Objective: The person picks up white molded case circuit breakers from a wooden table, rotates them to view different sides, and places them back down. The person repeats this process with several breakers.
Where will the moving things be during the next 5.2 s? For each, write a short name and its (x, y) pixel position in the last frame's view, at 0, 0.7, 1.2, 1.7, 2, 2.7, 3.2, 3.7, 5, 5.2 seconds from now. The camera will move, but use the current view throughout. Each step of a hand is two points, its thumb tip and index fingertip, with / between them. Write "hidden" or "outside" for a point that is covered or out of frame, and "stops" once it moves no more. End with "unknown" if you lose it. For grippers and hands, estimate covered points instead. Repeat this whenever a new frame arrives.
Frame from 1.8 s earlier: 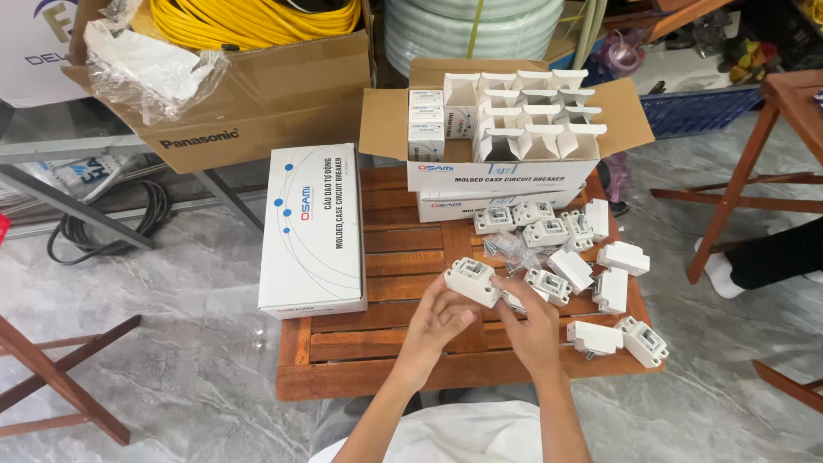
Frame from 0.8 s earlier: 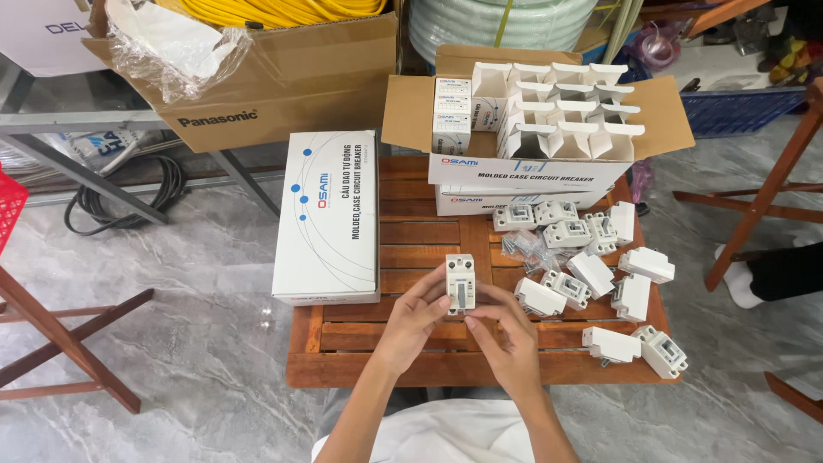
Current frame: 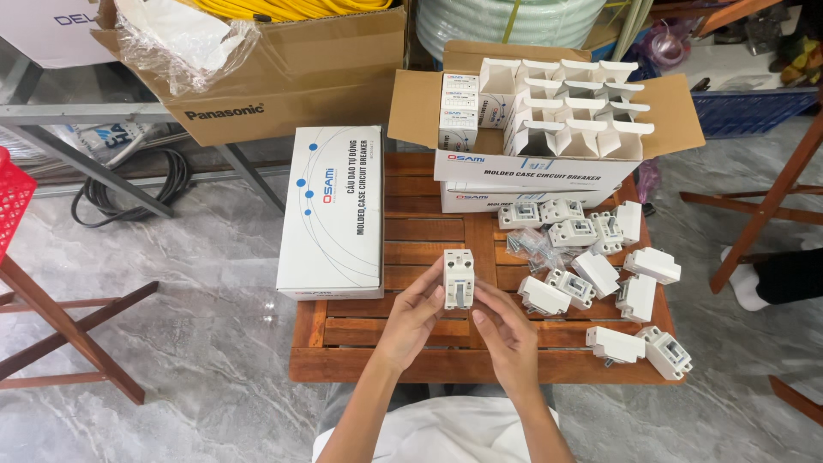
white circuit breaker: (459, 279) (460, 278) (459, 286) (457, 286) (457, 283) (467, 288) (474, 290) (476, 292) (468, 288) (473, 284)
left hand: (444, 291)/(447, 258) (445, 289)/(448, 257) (445, 285)/(453, 263) (439, 279)/(451, 272) (445, 281)/(443, 266) (449, 291)/(457, 268) (455, 297)/(461, 271) (457, 299)/(462, 272) (451, 293)/(457, 270) (459, 299)/(456, 269)
right hand: (475, 315)/(472, 289) (479, 312)/(473, 288) (480, 316)/(474, 289) (473, 322)/(472, 291) (468, 324)/(479, 287) (486, 306)/(490, 283) (497, 301)/(493, 289) (500, 301)/(496, 290) (487, 307)/(488, 283) (490, 305)/(495, 277)

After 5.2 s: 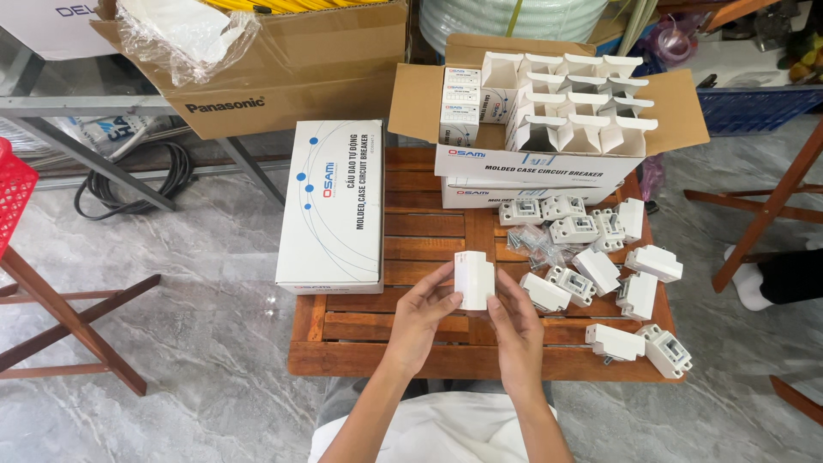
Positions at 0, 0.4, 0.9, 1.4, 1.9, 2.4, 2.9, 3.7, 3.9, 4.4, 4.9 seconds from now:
left hand: (459, 296)/(457, 265) (459, 296)/(464, 278) (461, 296)/(465, 278) (453, 289)/(461, 269) (454, 293)/(458, 267) (451, 287)/(456, 263) (454, 290)/(456, 260) (457, 284)/(453, 255) (457, 280)/(454, 251) stops
right hand: (490, 301)/(495, 274) (497, 301)/(496, 279) (494, 304)/(491, 276) (487, 304)/(488, 274) (489, 302)/(487, 283) (485, 298)/(482, 273) (487, 291)/(483, 270) (486, 285)/(483, 258) (492, 280)/(489, 252) (489, 284)/(484, 258) (485, 286)/(483, 258)

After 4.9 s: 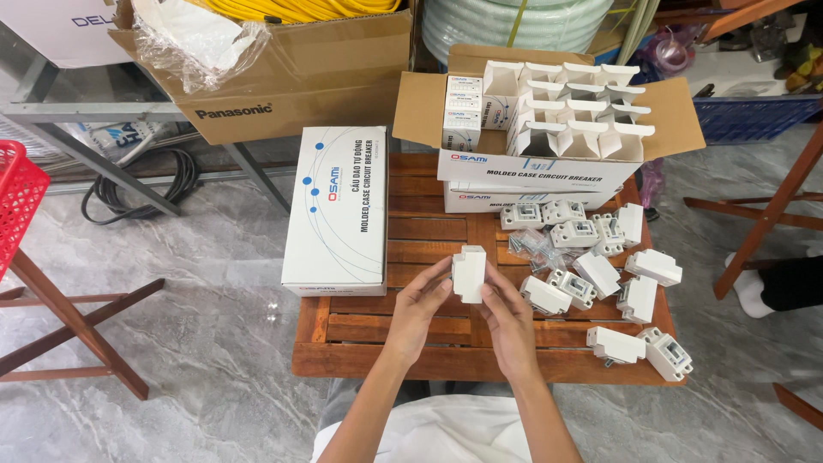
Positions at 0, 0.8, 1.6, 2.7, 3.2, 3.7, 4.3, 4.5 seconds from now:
white circuit breaker: (469, 274) (469, 274) (479, 277) (482, 279) (484, 287) (485, 296) (528, 281) (538, 288)
left hand: (453, 280)/(451, 257) (448, 276)/(455, 260) (462, 285)/(469, 261) (468, 287)/(473, 263) (475, 299)/(476, 281) (484, 316)/(476, 274) (505, 286)/(514, 260) (513, 201)/(514, 181)
right hand: (485, 287)/(484, 260) (485, 285)/(486, 259) (496, 281)/(479, 281) (499, 279)/(478, 280) (495, 288)/(486, 260) (482, 317)/(483, 266) (517, 287)/(524, 263) (542, 290)/(543, 265)

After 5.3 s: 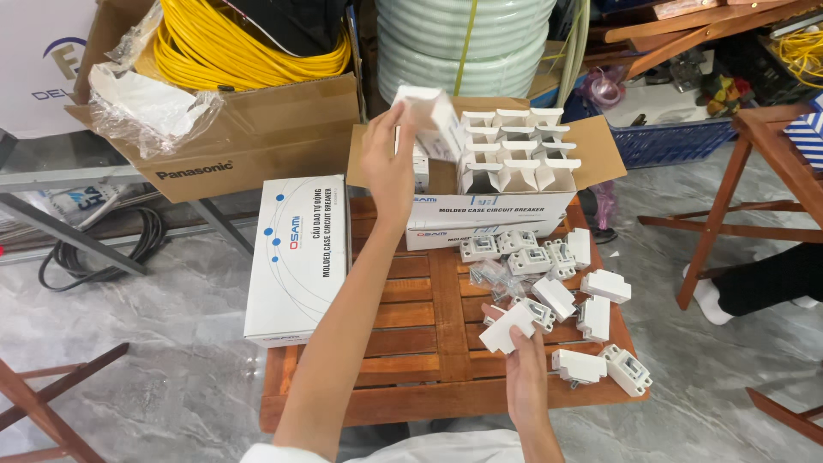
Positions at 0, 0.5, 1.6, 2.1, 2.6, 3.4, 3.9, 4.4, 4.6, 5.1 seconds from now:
white circuit breaker: (508, 328) (441, 343) (423, 326) (420, 328) (421, 334) (421, 339) (421, 339) (421, 339) (419, 340) hidden
small white breaker box: (431, 123) (422, 316) (428, 334) (427, 333) (429, 334) (432, 340) stops
small clear bag of screws: hidden hidden hidden hidden hidden (490, 278) (481, 313) (438, 340) hidden hidden
left hand: (413, 121)/(406, 107) (437, 342)/(412, 297) (436, 352)/(416, 312) (439, 347)/(414, 308) (429, 349)/(421, 319) (429, 357)/(403, 317) (427, 356)/(405, 318) (429, 357)/(406, 322) (426, 357)/(410, 332) (422, 353)/(418, 346)
right hand: (513, 328)/(515, 303) (452, 355)/(461, 323) (418, 343)/(428, 314) (428, 349)/(438, 328) (434, 350)/(434, 335) (489, 270)/(491, 272) (483, 310)/(483, 291) (441, 340)/(440, 340) (443, 345)/(435, 333) (442, 353)/(438, 346)

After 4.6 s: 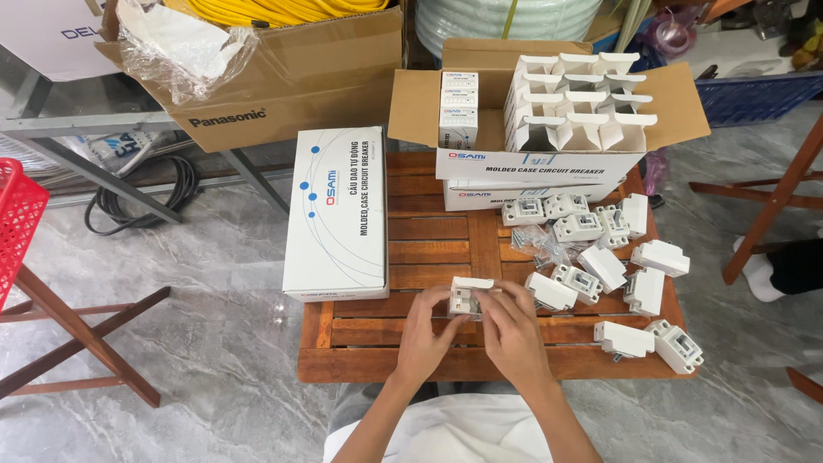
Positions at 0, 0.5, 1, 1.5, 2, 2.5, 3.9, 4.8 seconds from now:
white circuit breaker: (523, 212) (523, 212) (523, 212) (523, 212) (523, 212) (523, 212) (523, 213) (453, 280)
small white breaker box: (469, 301) (470, 306) (470, 304) (470, 304) (467, 114) (457, 126) (460, 138) (460, 138)
left hand: (466, 319)/(450, 293) (463, 315)/(459, 308) (460, 315)/(465, 309) (462, 315)/(463, 283) (454, 192)/(443, 151) (449, 186)/(436, 140) (462, 319)/(461, 293) (442, 277)/(452, 262)
right hand: (485, 308)/(477, 295) (484, 316)/(480, 309) (483, 317)/(478, 309) (475, 315)/(475, 293) (476, 118)/(480, 88) (469, 133)/(468, 114) (503, 220)/(529, 205) (453, 304)/(455, 266)

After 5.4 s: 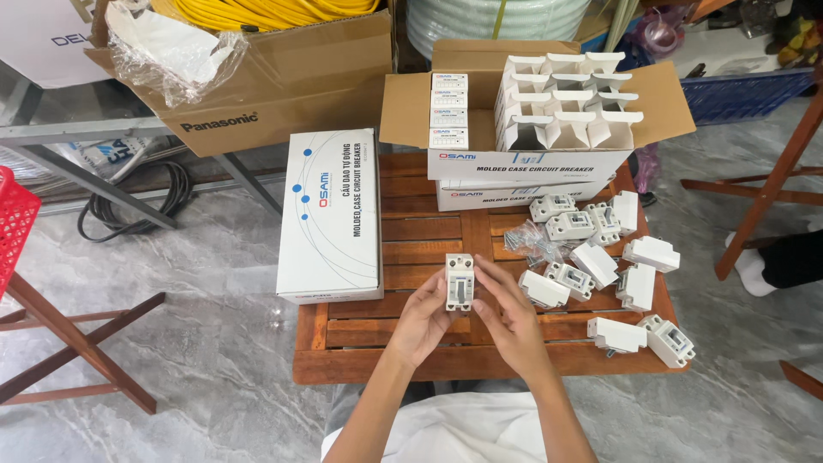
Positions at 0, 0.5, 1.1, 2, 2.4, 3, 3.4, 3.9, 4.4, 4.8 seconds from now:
left hand: (444, 279)/(457, 263) (444, 285)/(453, 268) (446, 282)/(453, 263) (451, 289)/(459, 269) (446, 284)/(458, 261) (437, 277)/(452, 261) (437, 276)/(449, 262) (447, 285)/(454, 257) (449, 290)/(467, 282) (446, 288)/(463, 283)
right hand: (473, 303)/(472, 268) (479, 299)/(470, 276) (484, 299)/(473, 277) (468, 301)/(472, 278) (481, 297)/(479, 269) (474, 302)/(468, 278) (472, 301)/(465, 281) (463, 314)/(467, 274) (460, 318)/(461, 291) (461, 316)/(456, 297)

